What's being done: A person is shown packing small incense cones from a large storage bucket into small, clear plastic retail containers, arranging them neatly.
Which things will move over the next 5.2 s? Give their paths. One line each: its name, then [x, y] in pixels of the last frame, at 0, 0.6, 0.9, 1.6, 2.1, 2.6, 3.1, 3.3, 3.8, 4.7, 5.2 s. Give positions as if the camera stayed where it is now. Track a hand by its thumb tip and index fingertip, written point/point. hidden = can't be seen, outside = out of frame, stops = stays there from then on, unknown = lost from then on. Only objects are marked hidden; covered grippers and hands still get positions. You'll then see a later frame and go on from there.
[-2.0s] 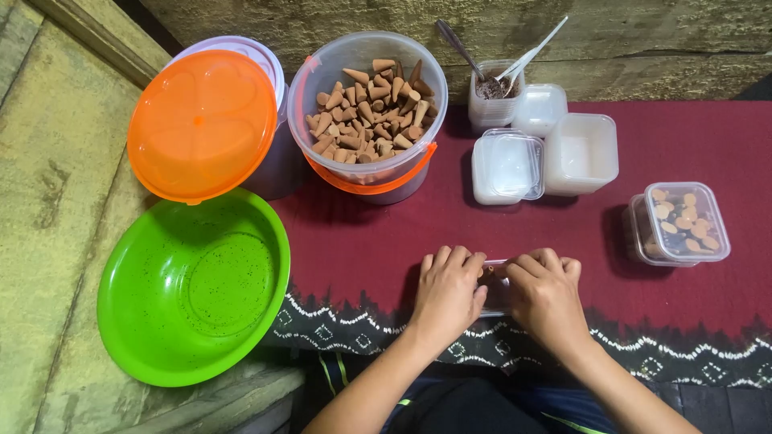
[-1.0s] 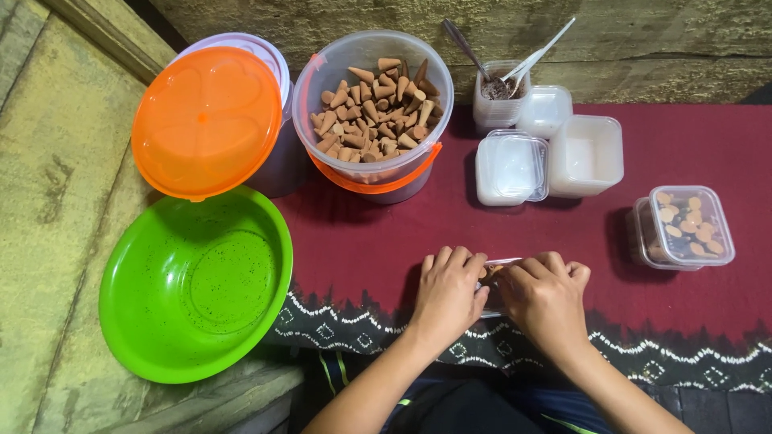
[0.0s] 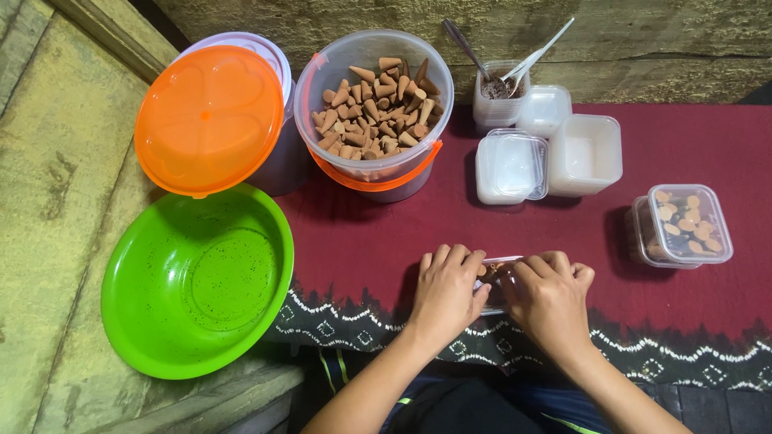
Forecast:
left hand: [486, 286]/[483, 260] [483, 292]/[482, 263] [484, 292]/[481, 262] [484, 292]/[481, 260] [484, 291]/[482, 259] [490, 291]/[481, 257] [483, 275]/[473, 247] [476, 266]/[464, 227] [444, 244]/[439, 207] [373, 120]/[373, 107] [368, 123]/[374, 103]
right hand: [505, 277]/[514, 279] [504, 279]/[505, 277] [505, 281]/[504, 279] [507, 280]/[506, 279] [509, 281]/[511, 279] [505, 281]/[516, 274] [506, 272]/[517, 265] [493, 262]/[500, 242] [452, 232]/[455, 207] [396, 120]/[401, 96] [389, 118]/[391, 112]

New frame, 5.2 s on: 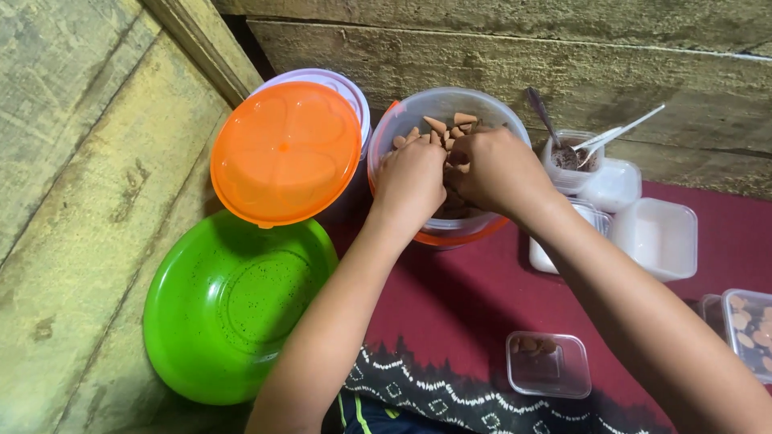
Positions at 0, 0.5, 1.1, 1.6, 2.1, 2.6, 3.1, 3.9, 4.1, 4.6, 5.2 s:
left hand: [434, 174]/[441, 155] [431, 182]/[435, 169] [438, 186]/[438, 165] [435, 193]/[436, 163] [431, 180]/[435, 162] [433, 168]/[449, 143] [482, 190]/[485, 163] [556, 368]/[567, 348] [544, 366]/[562, 351] [528, 360]/[550, 346] [518, 356]/[539, 340]
right hand: [455, 173]/[458, 167] [455, 187]/[460, 184] [450, 196]/[466, 191] [459, 188]/[452, 183] [458, 174]/[452, 166] [460, 151]/[457, 135] [494, 174]/[490, 153] [576, 362]/[573, 350] [579, 364]/[574, 349] [574, 360]/[571, 347] [567, 358]/[563, 351]

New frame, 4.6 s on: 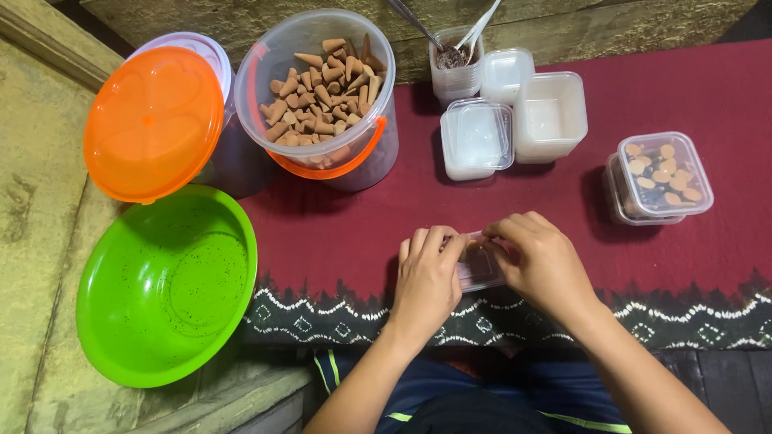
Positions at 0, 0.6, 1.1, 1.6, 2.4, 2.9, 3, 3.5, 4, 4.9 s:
left hand: [451, 263]/[467, 244] [445, 263]/[460, 242] [449, 266]/[463, 241] [444, 268]/[462, 242] [446, 266]/[461, 244] [442, 264]/[458, 243] [441, 264]/[457, 243] [440, 264]/[456, 243] [446, 265]/[461, 241] [424, 245]/[434, 244]

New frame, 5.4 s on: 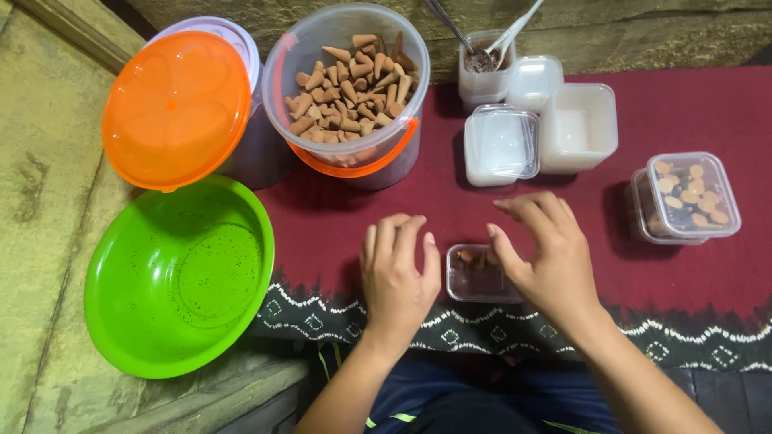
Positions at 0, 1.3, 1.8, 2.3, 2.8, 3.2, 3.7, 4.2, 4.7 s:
tan incense cone: hidden hidden hidden hidden hidden [384, 111] [483, 229] [496, 259] [504, 256]
left hand: [426, 237]/[425, 221] [326, 122]/[339, 113] [332, 124]/[338, 110] [339, 124]/[343, 107] [338, 116]/[341, 95] [380, 126]/[374, 109] [476, 240]/[477, 219] [486, 275]/[490, 258] [486, 273]/[488, 260]
right hand: [490, 227]/[496, 208] [349, 130]/[360, 127] [352, 126]/[360, 122] [361, 120]/[363, 117] [354, 105]/[349, 100] [393, 113]/[393, 101] [486, 233]/[488, 225] [506, 269]/[503, 256] [508, 269]/[500, 251]

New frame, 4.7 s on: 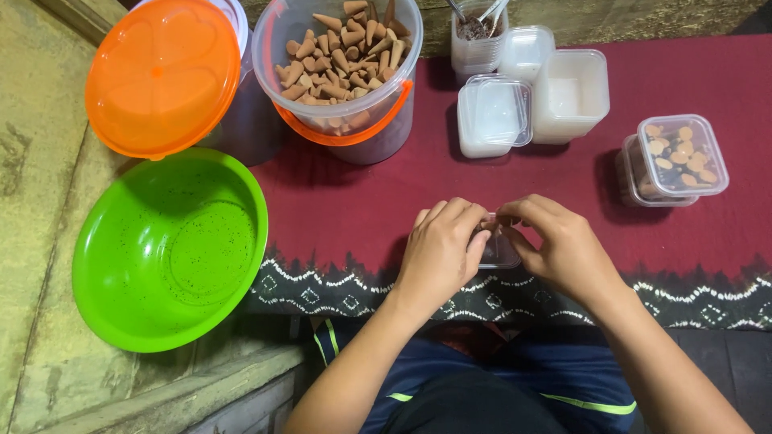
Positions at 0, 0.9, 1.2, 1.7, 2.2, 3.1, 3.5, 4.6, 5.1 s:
left hand: [484, 237]/[485, 224] [460, 238]/[468, 223] [456, 234]/[466, 223] [456, 235]/[465, 227] [460, 239]/[465, 231] [457, 247]/[461, 223] [456, 248]/[461, 223] [459, 245]/[463, 230] [459, 244]/[464, 230]
right hand: [505, 234]/[497, 215] [513, 232]/[508, 226] [514, 233]/[510, 229] [514, 235]/[509, 230] [514, 237]/[512, 230] [512, 237]/[512, 235] [514, 236]/[513, 230] [505, 236]/[507, 227] [506, 236]/[508, 227]

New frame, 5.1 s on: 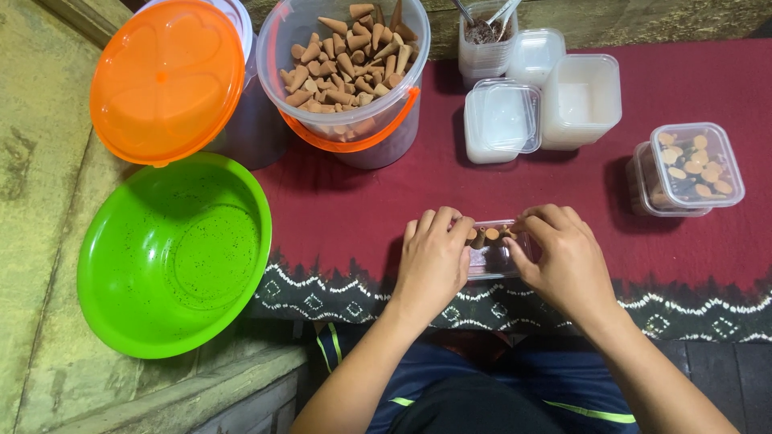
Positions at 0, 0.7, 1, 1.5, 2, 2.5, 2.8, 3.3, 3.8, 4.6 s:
left hand: [465, 252]/[470, 238] [465, 252]/[470, 238] [466, 251]/[470, 236] [464, 250]/[470, 236] [464, 252]/[461, 221] [449, 244]/[450, 233] stops
right hand: [512, 243]/[515, 234] [512, 242]/[515, 234] [511, 241]/[514, 235] [513, 241]/[515, 234] [490, 242]/[495, 232] [523, 238]/[524, 224] [523, 238]/[525, 225] [521, 236]/[525, 220] stops

